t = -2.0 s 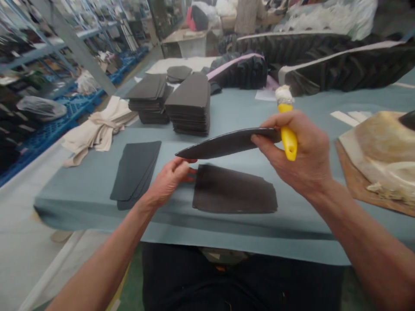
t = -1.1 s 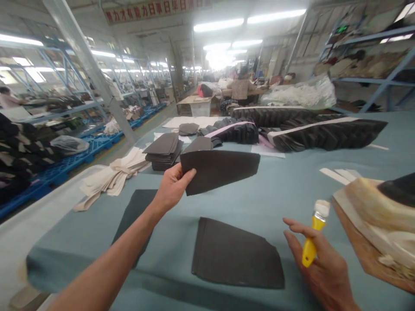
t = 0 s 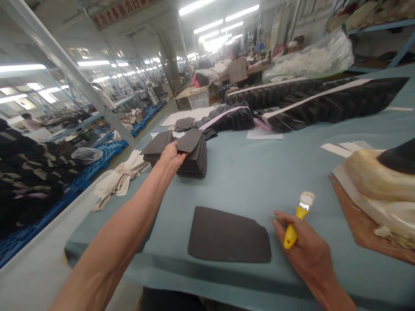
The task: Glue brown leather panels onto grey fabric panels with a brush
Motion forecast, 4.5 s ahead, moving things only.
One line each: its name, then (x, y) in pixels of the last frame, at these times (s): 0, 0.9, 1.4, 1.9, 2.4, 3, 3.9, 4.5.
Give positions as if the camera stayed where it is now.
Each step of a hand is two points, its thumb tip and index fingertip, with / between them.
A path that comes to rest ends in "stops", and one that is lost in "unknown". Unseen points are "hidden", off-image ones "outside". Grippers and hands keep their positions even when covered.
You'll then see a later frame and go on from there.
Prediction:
yellow-handled glue brush: (298, 219) (283, 219) (282, 224) (277, 218) (272, 220) (274, 224) (286, 250) (297, 264)
left hand: (176, 134)/(178, 136) (217, 262)/(204, 213) (211, 257)/(202, 211) (214, 264)/(201, 211) (217, 266)/(198, 210) (216, 260)/(205, 221) (204, 238)/(205, 222) (204, 238)/(206, 221)
right hand: (274, 222)/(276, 216) (261, 236)/(264, 223) (260, 264)/(262, 228) (258, 253)/(259, 224) (252, 251)/(257, 227) (254, 259)/(259, 231) (323, 253)/(287, 244) (310, 257)/(300, 261)

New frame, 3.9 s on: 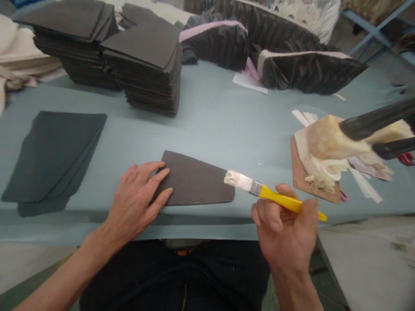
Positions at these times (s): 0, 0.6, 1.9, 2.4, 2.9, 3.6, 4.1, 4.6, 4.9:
yellow-handled glue brush: (272, 196) (273, 206) (212, 150) (192, 126) (179, 121) (174, 113) (174, 116) (194, 120) (204, 122)
right hand: (318, 197)/(275, 190) (293, 200)/(273, 203) (214, 129)/(213, 148) (186, 107)/(190, 127) (169, 103)/(179, 125) (154, 103)/(175, 124) (154, 107)/(180, 127) (174, 112)/(193, 132) (186, 115)/(202, 135)

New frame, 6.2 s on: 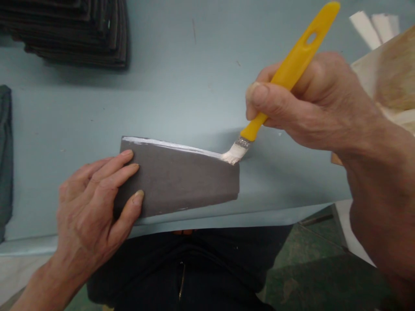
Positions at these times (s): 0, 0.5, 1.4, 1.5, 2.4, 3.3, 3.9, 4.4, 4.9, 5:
yellow-handled glue brush: (274, 95) (321, 86) (50, 236) (34, 240) hidden hidden (100, 209) (198, 179) hidden hidden
left hand: (136, 194)/(140, 166) (138, 193)/(142, 167) (123, 196)/(143, 179) (122, 196)/(144, 180) (122, 192)/(144, 176) (123, 193)/(144, 176) (124, 192)/(142, 175) stops
right hand: (242, 91)/(255, 124) (271, 84)/(284, 124) unknown

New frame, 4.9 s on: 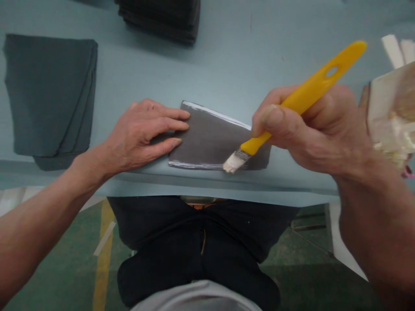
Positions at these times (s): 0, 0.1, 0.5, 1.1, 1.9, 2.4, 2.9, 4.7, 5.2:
yellow-handled glue brush: (285, 114) (252, 113) (256, 128) (299, 129) (325, 131) (348, 132) (360, 132) hidden hidden
left hand: (178, 141)/(190, 132) (179, 141)/(189, 132) (181, 140)/(190, 133) (179, 142)/(191, 134) (174, 143)/(194, 128) (174, 142)/(197, 126) (174, 142)/(197, 126) (79, 128)/(68, 106) (65, 121)/(65, 108)

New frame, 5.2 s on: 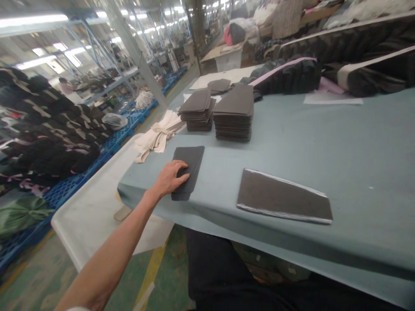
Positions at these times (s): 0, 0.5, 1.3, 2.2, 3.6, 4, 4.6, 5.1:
yellow-handled glue brush: hidden outside (400, 259) hidden hidden hidden (375, 254) (389, 224)
dark grey leather panel: (187, 168) (187, 168) (187, 168) (187, 168) (189, 169) (187, 162) (181, 132) (285, 184)
dark grey leather panel: (185, 166) (185, 166) (185, 166) (185, 166) (187, 167) (186, 159) (179, 125) (286, 178)
left hand: (188, 175)/(188, 169) (194, 167)/(188, 168) (374, 270)/(359, 269) (171, 234)/(174, 259) (177, 189)/(180, 185) (175, 174)/(177, 174) (177, 115)/(175, 124) (318, 186)/(310, 183)

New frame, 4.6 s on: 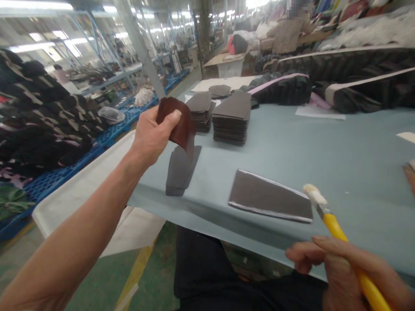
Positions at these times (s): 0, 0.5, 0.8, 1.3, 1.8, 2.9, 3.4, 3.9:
yellow-handled glue brush: (342, 242) (352, 214) outside hidden hidden hidden hidden (324, 126)
dark grey leather panel: (180, 130) (278, 185) (359, 229) outside (399, 241) (334, 215) (299, 189) (197, 145)
dark grey leather panel: (180, 124) (280, 180) (361, 222) outside outside (344, 214) (308, 187) (265, 125)
left hand: (180, 112)/(176, 121) (298, 179)/(292, 179) outside/(401, 253) (287, 230)/(302, 227) (285, 223)/(287, 212) (250, 205)/(265, 208) (227, 184)/(238, 182) (168, 134)/(174, 137)
right hand: (313, 249)/(303, 241) (286, 212)/(313, 198) (373, 234)/(374, 218) outside (395, 220)/outside unknown

